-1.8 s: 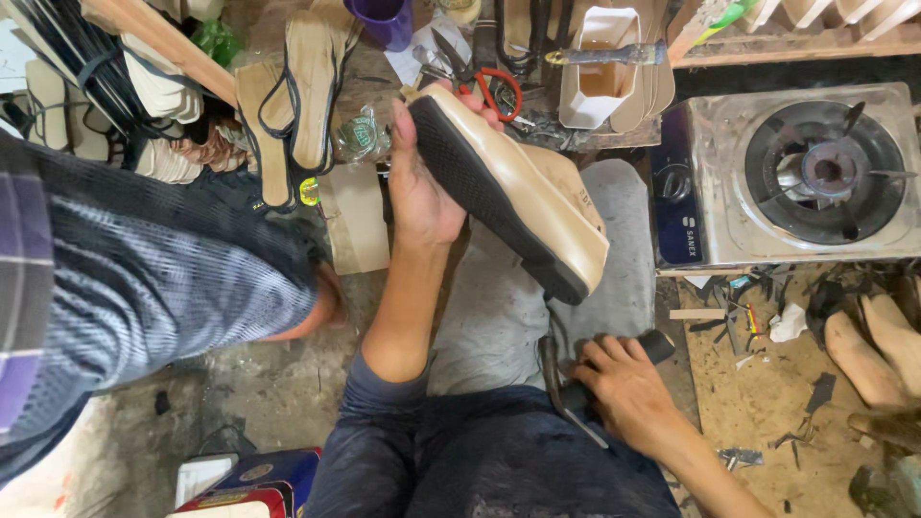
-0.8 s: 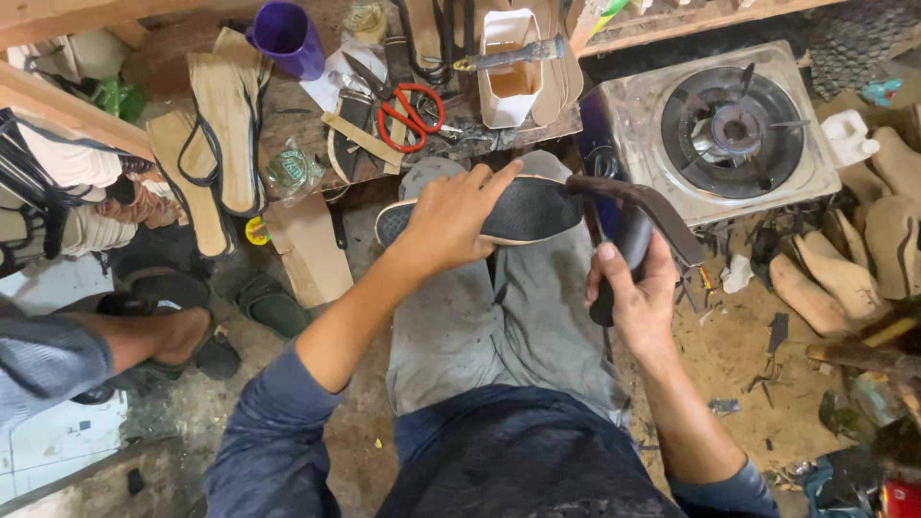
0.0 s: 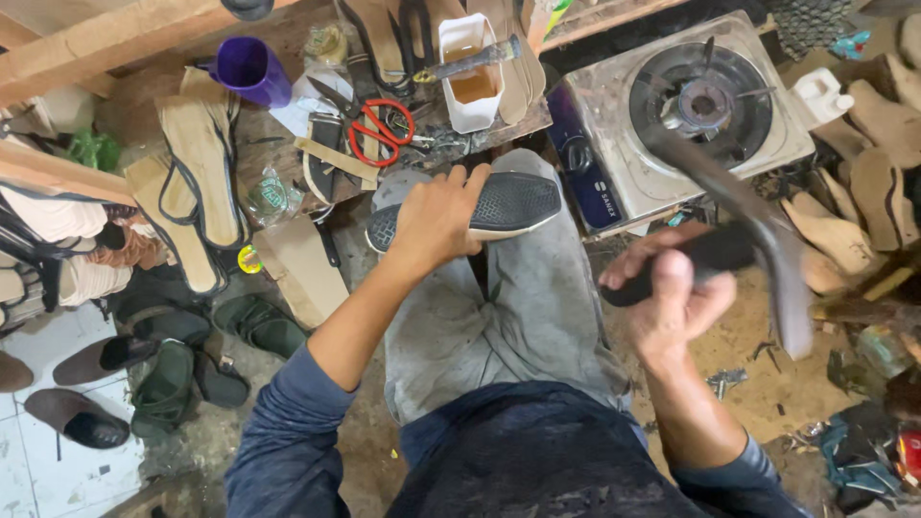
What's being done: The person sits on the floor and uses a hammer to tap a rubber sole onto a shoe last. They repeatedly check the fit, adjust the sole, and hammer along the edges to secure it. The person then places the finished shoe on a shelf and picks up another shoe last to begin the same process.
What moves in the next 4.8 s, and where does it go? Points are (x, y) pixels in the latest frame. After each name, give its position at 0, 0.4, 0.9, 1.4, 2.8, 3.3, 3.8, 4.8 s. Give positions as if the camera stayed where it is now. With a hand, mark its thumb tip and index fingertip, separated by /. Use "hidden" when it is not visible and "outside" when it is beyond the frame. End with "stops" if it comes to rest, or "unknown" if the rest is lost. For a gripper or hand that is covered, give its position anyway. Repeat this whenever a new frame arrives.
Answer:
beige shoe with black sole on a last: (475, 209) (476, 211) (471, 203) (476, 217) (465, 243) (465, 243) (465, 243) (471, 202)
cobbler's hammer with black handle: (727, 248) (596, 226) (607, 218) (597, 256) (593, 283) (596, 279) (595, 276) (593, 223)
left hand: (469, 243)/(482, 170) (464, 237)/(430, 179) (414, 209)/(399, 189) (426, 241)/(404, 210) unknown
right hand: (659, 256)/(656, 245) (577, 245)/(581, 243) (569, 217)/(579, 219) (561, 252)/(563, 223) (550, 273)/(555, 243) (552, 268)/(557, 240) (553, 264)/(559, 238) (546, 214)/(548, 190)

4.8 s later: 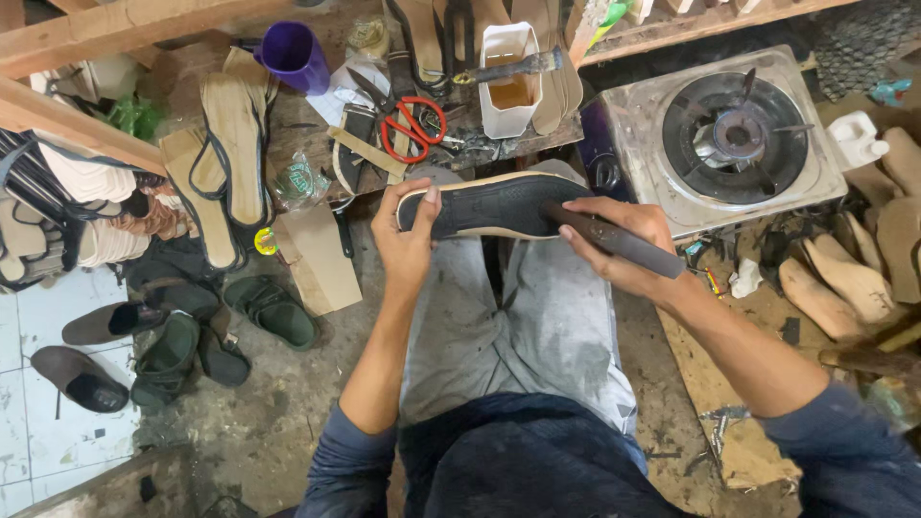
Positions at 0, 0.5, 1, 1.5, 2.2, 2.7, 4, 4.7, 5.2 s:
beige shoe with black sole on a last: (494, 207) (490, 206) (484, 207) (468, 198) (487, 194) (495, 194) (512, 197) (519, 201) (515, 204)
cobbler's hammer with black handle: (616, 240) (564, 175) (508, 164) (479, 196) (609, 242) (674, 294) (826, 231) (514, 285) (509, 262)
left hand: (430, 196)/(427, 187) (441, 197)/(438, 191) (444, 195)/(441, 191) (440, 177)/(438, 173) (418, 174)/(419, 169) (426, 174)/(427, 171) (473, 228)/(438, 169) (479, 230)/(442, 177) (475, 238)/(440, 184)
right hand: (568, 227)/(572, 203) (546, 217)/(542, 194) (518, 224)/(509, 199) (479, 216)/(491, 192) (565, 244)/(572, 236) (587, 260)/(586, 245) (748, 258)/(722, 239) (546, 304)/(547, 270) (514, 282)/(516, 267)

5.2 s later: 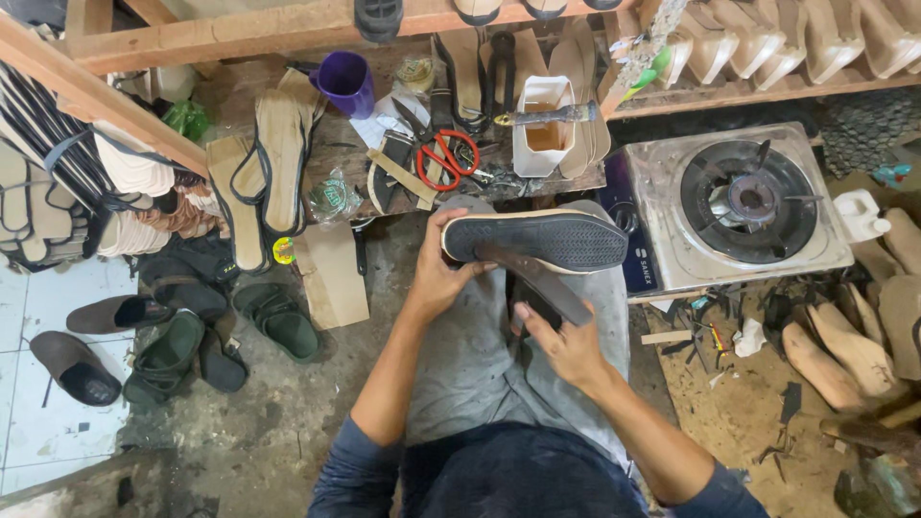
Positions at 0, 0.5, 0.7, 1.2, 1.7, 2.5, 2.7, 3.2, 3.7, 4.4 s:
beige shoe with black sole on a last: (534, 240) (527, 277) (527, 292) (522, 260) (570, 260) (559, 271) (561, 275) (559, 298) (547, 292) (514, 289)
cobbler's hammer with black handle: (538, 291) (589, 438) stops
left hand: (491, 269)/(464, 214) (486, 325)/(474, 268) (509, 342)/(489, 279) (556, 294)/(486, 192) (443, 267)/(428, 237) (498, 211)/(481, 160) (505, 219)/(491, 168) (529, 262)/(535, 215) (469, 242)/(490, 207) (422, 258)/(450, 199)
right hand: (526, 315)/(530, 300) (620, 356)/(634, 339) (587, 322)/(609, 269) (548, 323)/(562, 218) (648, 295)/(621, 250) (619, 327)/(559, 283) (617, 334)/(560, 287) (552, 362)/(591, 343) (556, 355)/(569, 340) (549, 366)/(567, 308)

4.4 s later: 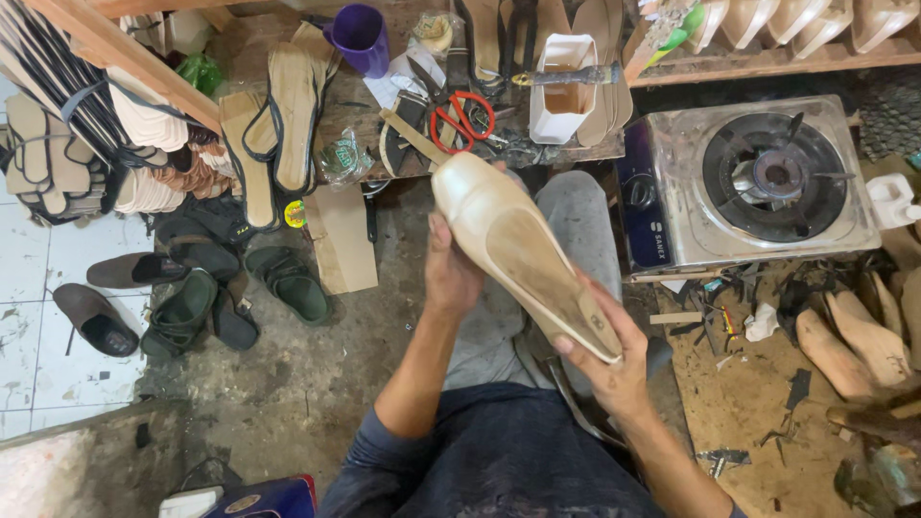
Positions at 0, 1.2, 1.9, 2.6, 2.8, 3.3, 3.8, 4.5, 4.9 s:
beige shoe with black sole on a last: (524, 256) (501, 178) (503, 173) (530, 134) (524, 157) (544, 184) (518, 125) outside outside
left hand: (432, 219)/(463, 162) (429, 164)/(483, 137) (414, 152)/(462, 122) (442, 177)/(439, 150) (398, 74)/(393, 53) outside (435, 132)/(422, 115) (485, 243)/(484, 225) (485, 256)/(485, 224)
right hand: (555, 335)/(577, 278) (597, 246)/(562, 194) (580, 253)/(574, 193) (532, 227)/(555, 163) (528, 242)/(547, 186) (550, 262)/(572, 209) (526, 213)/(554, 155) outside (459, 109)/(463, 69)

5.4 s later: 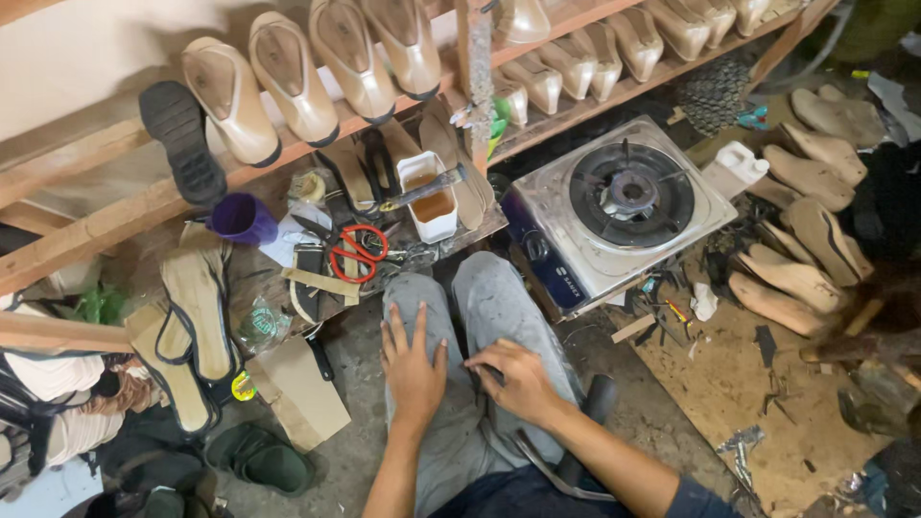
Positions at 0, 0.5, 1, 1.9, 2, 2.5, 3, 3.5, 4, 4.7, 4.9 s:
cobbler's hammer with black handle: (578, 449) (578, 449) (578, 449) (578, 449) (578, 449) (578, 449) (578, 449) (576, 453) (545, 437) stops
left hand: (443, 344)/(420, 305) (436, 328)/(416, 295) (457, 334)/(457, 323) (473, 323)/(480, 303) (475, 321)/(482, 302) (473, 320)/(482, 303) (471, 321)/(478, 303) (465, 317)/(473, 306) (470, 318)/(479, 305) stops
right hand: (481, 374)/(473, 367) (467, 375)/(459, 367) (469, 328)/(460, 315) (485, 324)/(476, 314) (488, 322)/(479, 312) (488, 319)/(480, 310) (491, 326)/(481, 314) (579, 361)/(573, 357) (497, 359)/(493, 345) stops

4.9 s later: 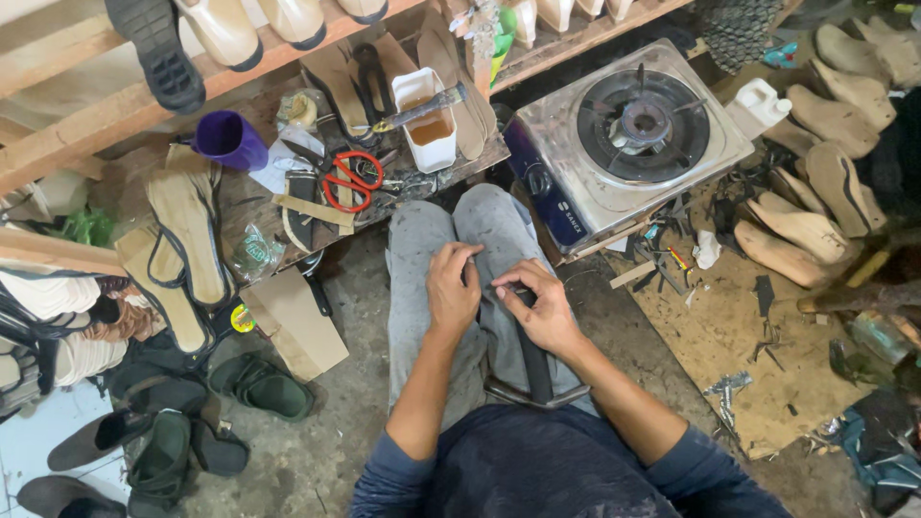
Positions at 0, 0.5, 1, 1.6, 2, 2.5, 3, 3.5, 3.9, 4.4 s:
cobbler's hammer with black handle: (535, 367) (533, 364) (527, 362) (530, 369) (513, 342) hidden hidden hidden (536, 362) (536, 362)
beige soleless shoe on a last: hidden hidden hidden outside outside outside outside outside (689, 124) (440, 219)
left hand: (469, 263)/(478, 248) (474, 265)/(482, 249) (470, 269)/(477, 253) (537, 354)/(543, 314) (528, 359)/(532, 342) unknown
right hand: (498, 293)/(496, 284) (501, 292)/(498, 283) (493, 292)/(490, 284) (565, 284)/(562, 275) (779, 68)/(787, 55) outside outside (887, 56)/(875, 36) (718, 228)/(740, 187) (523, 331)/(521, 280)

